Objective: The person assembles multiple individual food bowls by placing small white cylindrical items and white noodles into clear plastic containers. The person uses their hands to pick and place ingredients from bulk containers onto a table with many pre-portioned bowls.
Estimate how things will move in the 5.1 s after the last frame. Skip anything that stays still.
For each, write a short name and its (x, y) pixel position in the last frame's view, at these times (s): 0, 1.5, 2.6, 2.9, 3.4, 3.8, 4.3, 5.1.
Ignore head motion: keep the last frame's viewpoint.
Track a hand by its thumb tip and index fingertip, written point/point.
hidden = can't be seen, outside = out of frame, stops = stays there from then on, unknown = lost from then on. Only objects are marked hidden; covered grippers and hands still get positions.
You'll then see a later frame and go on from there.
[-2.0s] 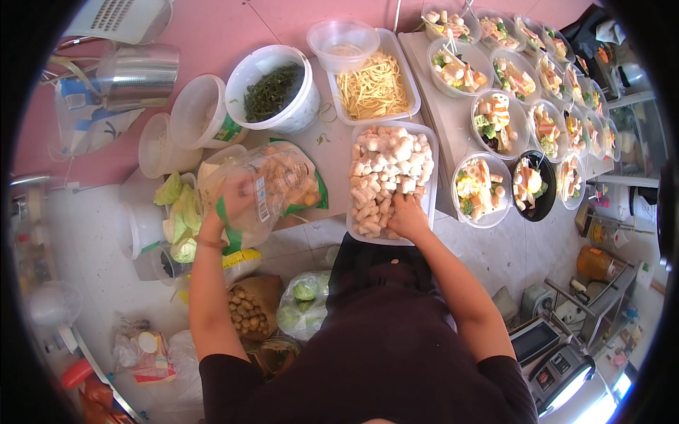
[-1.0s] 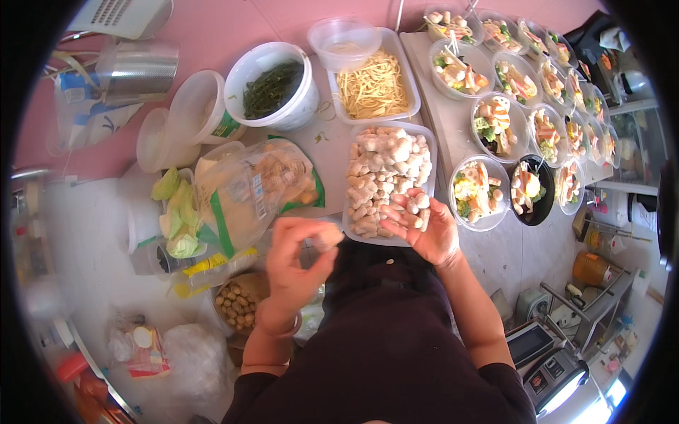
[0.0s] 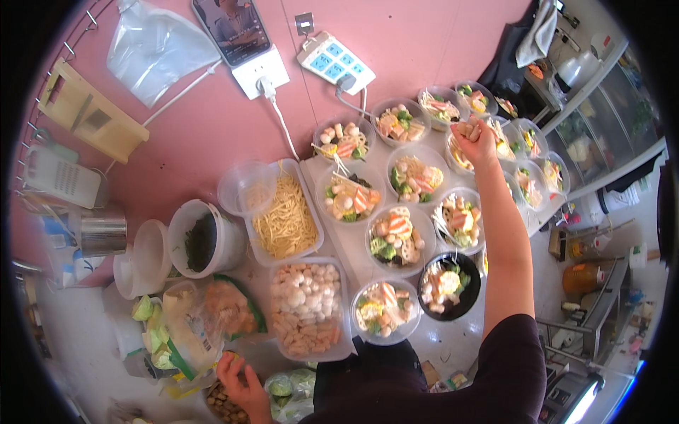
clear food bag with green trim: (210, 321) (211, 328) (210, 328) (213, 327) (212, 327) (204, 334) stops
handful of white balls and cylindrical pieces: hidden hidden hidden hidden (323, 327) (321, 330) (315, 347) (455, 246)
tan fish tofu cube: hidden hidden hidden hidden hidden (170, 331) (252, 363) (269, 342)
left hand: (246, 370)/(241, 363) (205, 329)/(206, 319) (214, 322)/(213, 311) (214, 322)/(213, 311) (210, 321)/(208, 309) (175, 334)/(167, 323) (245, 368)/(233, 354) (276, 347)/(262, 338)
right hand: (479, 120)/(478, 127) (318, 340)/(322, 319) (316, 337)/(324, 321) (315, 335)/(325, 322) (324, 334)/(322, 325) (325, 339)/(321, 327) (323, 342)/(308, 328) (484, 243)/(471, 228)

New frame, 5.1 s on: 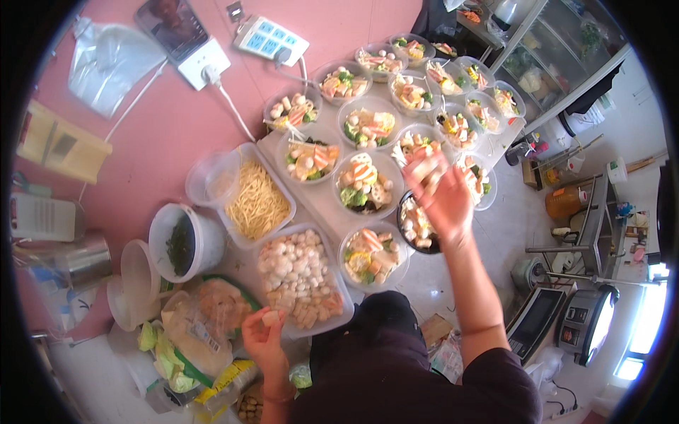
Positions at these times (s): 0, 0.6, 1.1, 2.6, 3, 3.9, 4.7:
handful of white balls and cylindrical pieces: hidden hidden hidden (323, 307) (471, 175) hidden hidden
tan fish tofu cube: (271, 317) (268, 327) (198, 365) hidden hidden hidden hidden
left hand: (279, 321)/(263, 314) (276, 329)/(258, 325) (205, 367)/(187, 364) (181, 349)/(183, 349) (216, 307)/(215, 305) (230, 308)/(222, 294) (218, 309)/(217, 302)
right hand: (454, 166)/(436, 155) (480, 85)/(470, 83) (332, 308)/(324, 297) (342, 284)/(316, 282) (484, 163)/(471, 156) (337, 313)/(332, 300) (323, 306)/(319, 290)

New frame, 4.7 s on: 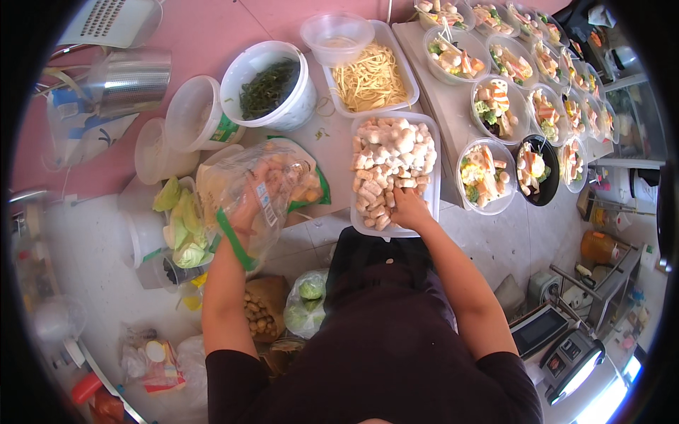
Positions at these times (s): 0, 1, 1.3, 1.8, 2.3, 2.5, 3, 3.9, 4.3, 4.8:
handful of white balls and cylindrical pieces: hidden hidden (408, 193) (500, 178) (591, 98) (568, 58) hidden hidden hidden hidden
tan fish tofu cube: hidden hidden (235, 220) (331, 208) (408, 199) (394, 212) (368, 228) (313, 238) (316, 240) (322, 241)
left hand: (280, 175)/(280, 167) (225, 189)/(227, 178) (237, 229)/(229, 206) (391, 196)/(393, 168) (399, 188)/(397, 178) (389, 202)/(385, 191) (359, 216)/(356, 208) (303, 230)/(305, 221) (306, 231)/(308, 222) (314, 231)/(316, 222)
right hand: (392, 212)/(394, 194) (409, 196)/(408, 189) (405, 195)/(404, 193) (522, 171)/(514, 169) (597, 90)/(590, 87) (577, 53)/(572, 52) (584, 47)/(575, 40) (395, 216)/(394, 196) (394, 215)/(393, 197) (394, 206)/(395, 197)

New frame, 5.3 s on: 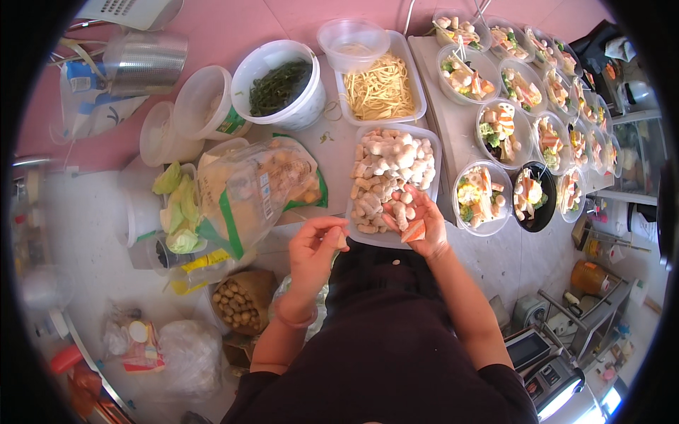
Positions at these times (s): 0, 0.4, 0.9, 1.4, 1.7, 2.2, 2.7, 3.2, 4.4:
handful of white balls and cylindrical pieces: (402, 211) (403, 209) (417, 203) (438, 253) (453, 271) (539, 286) (593, 251) (616, 169) hidden
tan fish tofu cube: (339, 242) (373, 239) hidden hidden hidden hidden hidden hidden hidden
orange-striped imitation crab piece: (414, 231) (408, 233) (383, 215) (402, 211) hidden hidden hidden hidden hidden
left hand: (336, 229)/(341, 222) (393, 238)/(390, 220) (384, 224)/(379, 210) (382, 212)/(385, 203) (384, 222)/(395, 207) (552, 288)/(559, 282) (589, 254)/(594, 250) (625, 198)/(629, 195) (592, 36)/(587, 31)
right hand: (425, 193)/(406, 186) (431, 197)/(412, 187) (447, 198)/(425, 187) (455, 240)/(445, 237) (470, 257)/(461, 251) (546, 277)/(544, 267) (598, 250)/(598, 240) (622, 173)/(616, 165) (584, 27)/(580, 24)

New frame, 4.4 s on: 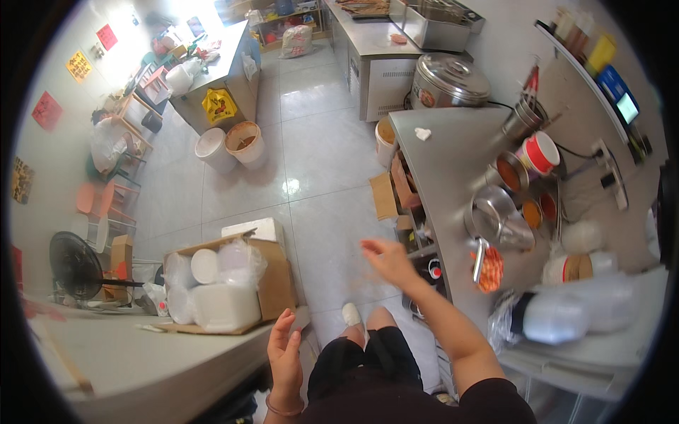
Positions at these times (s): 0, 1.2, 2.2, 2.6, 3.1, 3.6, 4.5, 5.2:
left hand: (297, 333)/(293, 318) (318, 149)/(313, 153) (325, 293)/(310, 289) outside outside outside outside outside
right hand: (367, 252)/(363, 242) (411, 109)/(413, 111) (310, 254)/(307, 252) (375, 409)/(367, 402) outside unknown

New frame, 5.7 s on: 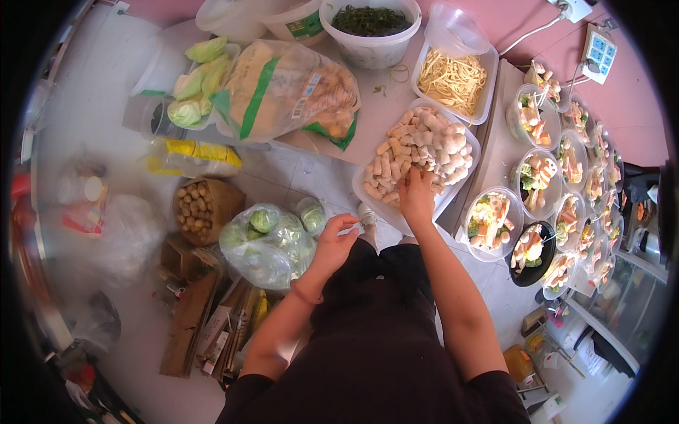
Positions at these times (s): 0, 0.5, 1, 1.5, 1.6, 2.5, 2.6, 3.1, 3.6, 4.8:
handful of white balls and cylindrical pieces: hidden hidden hidden hidden hidden (410, 217) (423, 249) (440, 272) (463, 279) (610, 245)
left hand: (356, 232)/(355, 220) (369, 217)/(370, 205) (373, 217)/(374, 206) (373, 217)/(375, 207) (374, 217)/(376, 207) (396, 199)/(402, 191) (410, 193)/(415, 187) (409, 176)/(410, 166) (409, 176)/(413, 160) (548, 256)/(563, 240)
right hand: (404, 183)/(412, 169) (429, 217)/(431, 209) (418, 197)/(420, 190) (421, 194)/(426, 184) (422, 189)/(426, 181) (405, 224)/(403, 223) (419, 249)/(417, 241) (454, 256)/(442, 253) (475, 261)/(460, 258) (617, 255)/(612, 245)

